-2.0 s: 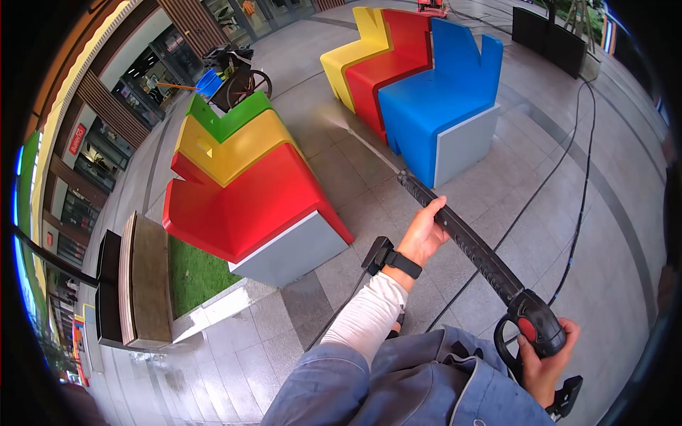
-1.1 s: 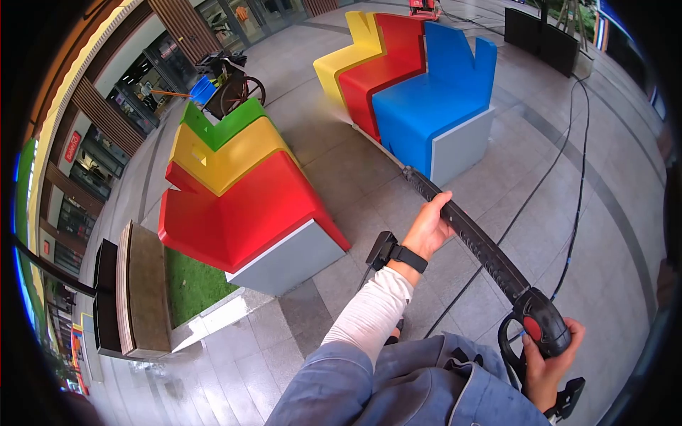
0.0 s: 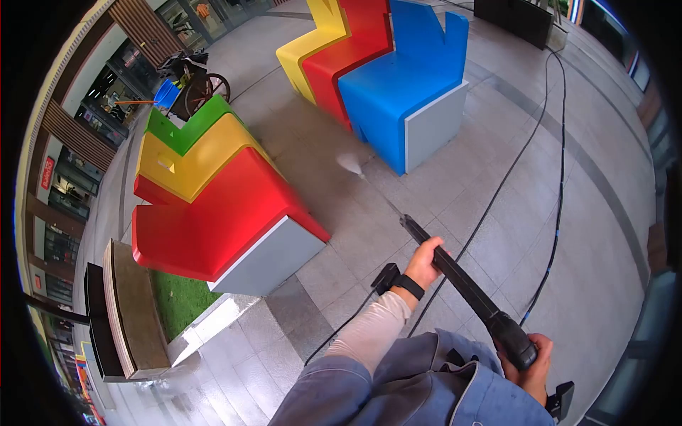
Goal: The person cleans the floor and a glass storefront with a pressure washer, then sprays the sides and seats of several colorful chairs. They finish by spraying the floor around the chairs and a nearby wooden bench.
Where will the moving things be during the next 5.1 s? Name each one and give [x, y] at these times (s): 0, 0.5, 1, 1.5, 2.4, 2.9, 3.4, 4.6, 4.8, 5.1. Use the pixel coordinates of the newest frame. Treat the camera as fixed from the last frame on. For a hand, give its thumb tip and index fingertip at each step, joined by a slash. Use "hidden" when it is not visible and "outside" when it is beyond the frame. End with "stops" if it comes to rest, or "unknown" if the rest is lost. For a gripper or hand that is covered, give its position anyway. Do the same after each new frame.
black pressure washer spray gun: [450, 268] [431, 261] [385, 215] [384, 154] [311, 74] [275, 62] [297, 51] [311, 58] [296, 50] [301, 56]
left hand: [442, 237]/[439, 242] [426, 237]/[424, 242] [378, 202]/[381, 207] [383, 153]/[385, 158] [313, 83]/[315, 89] [275, 72]/[276, 76] [300, 55]/[302, 58] [314, 60]/[315, 63] [297, 51]/[301, 55] [308, 61]/[311, 64]
right hand: [505, 358]/[535, 338] [490, 335]/[520, 312] [450, 271]/[486, 250] [445, 167]/[474, 146] [325, 54]/[325, 43] [279, 48]/[278, 39] [307, 45]/[309, 31] [323, 49]/[331, 34] [312, 46]/[317, 32] [306, 42]/[308, 30]

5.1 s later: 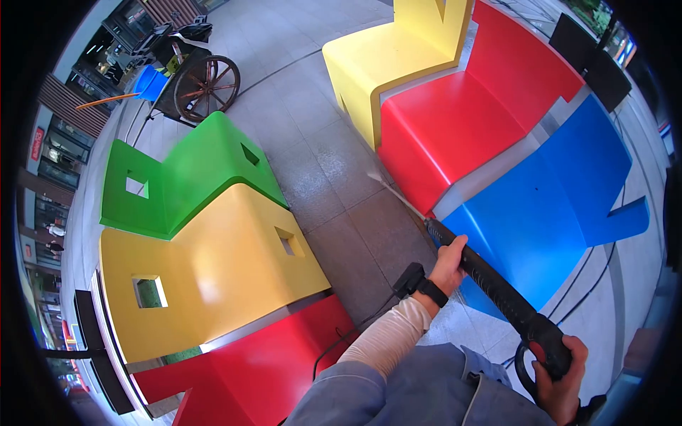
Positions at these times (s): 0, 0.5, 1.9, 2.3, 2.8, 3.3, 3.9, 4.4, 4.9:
black pressure washer spray gun: [477, 268] [405, 191] [339, 54] [298, 60] [279, 58] [279, 49] [291, 53] [299, 51] [298, 47]
left hand: [463, 229]/[464, 235] [374, 158]/[376, 162] [339, 63]/[342, 68] [301, 70]/[305, 76] [281, 68]/[285, 74] [280, 54]/[284, 57] [286, 56]/[291, 58] [295, 53]/[299, 56] [298, 49]/[303, 53]
right hand: [540, 369]/[567, 336] [492, 251]/[515, 211] [351, 39]/[366, 27] [305, 40]/[320, 31] [298, 31]/[309, 21] [306, 9]/[314, 2] [330, 12]/[336, 4] [340, 8]/[343, 1] [331, 5]/outside

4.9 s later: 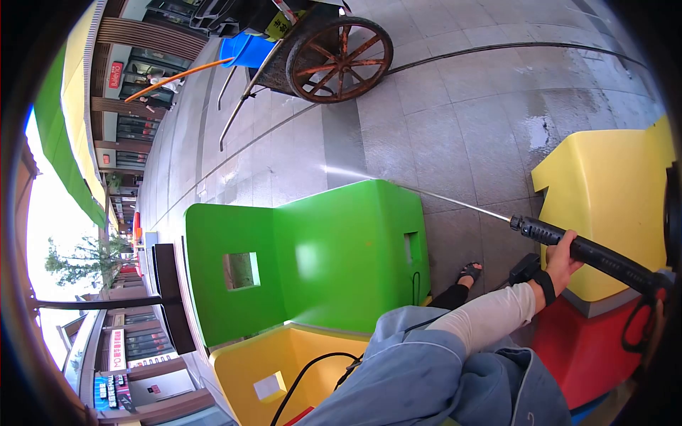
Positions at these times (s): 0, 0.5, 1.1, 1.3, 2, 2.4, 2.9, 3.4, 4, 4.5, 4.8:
black pressure washer spray gun: [581, 248] [579, 246] [531, 248] [565, 265] [584, 300] [587, 313] [532, 412] outside outside outside outside
left hand: [574, 232]/[575, 239] [569, 223]/[571, 229] [519, 221]/[519, 230] [557, 234]/[556, 241] [576, 250]/[573, 261] [590, 271]/[586, 282] [547, 372]/[543, 375] outside outside outside outside

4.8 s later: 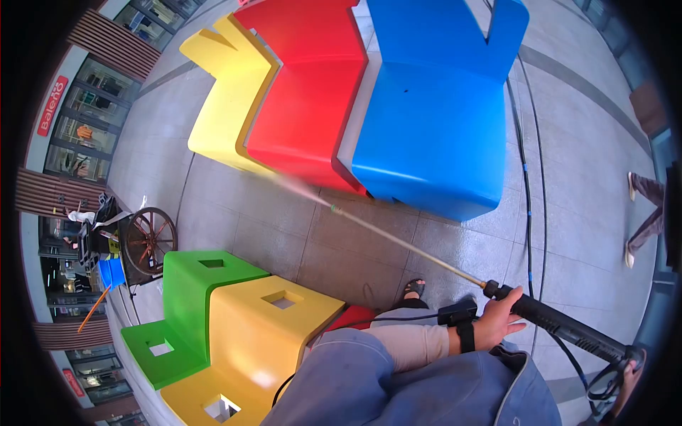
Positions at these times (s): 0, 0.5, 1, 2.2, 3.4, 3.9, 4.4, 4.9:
black pressure washer spray gun: [527, 308] [604, 338] [627, 320] [645, 127] [596, 36] [587, 16] outside outside
left hand: [520, 289]/[520, 298] [605, 322]/[603, 330] [633, 301]/[629, 308] [634, 120]/[636, 125] [582, 36]/[583, 39] [581, 15]/[582, 18] outside outside

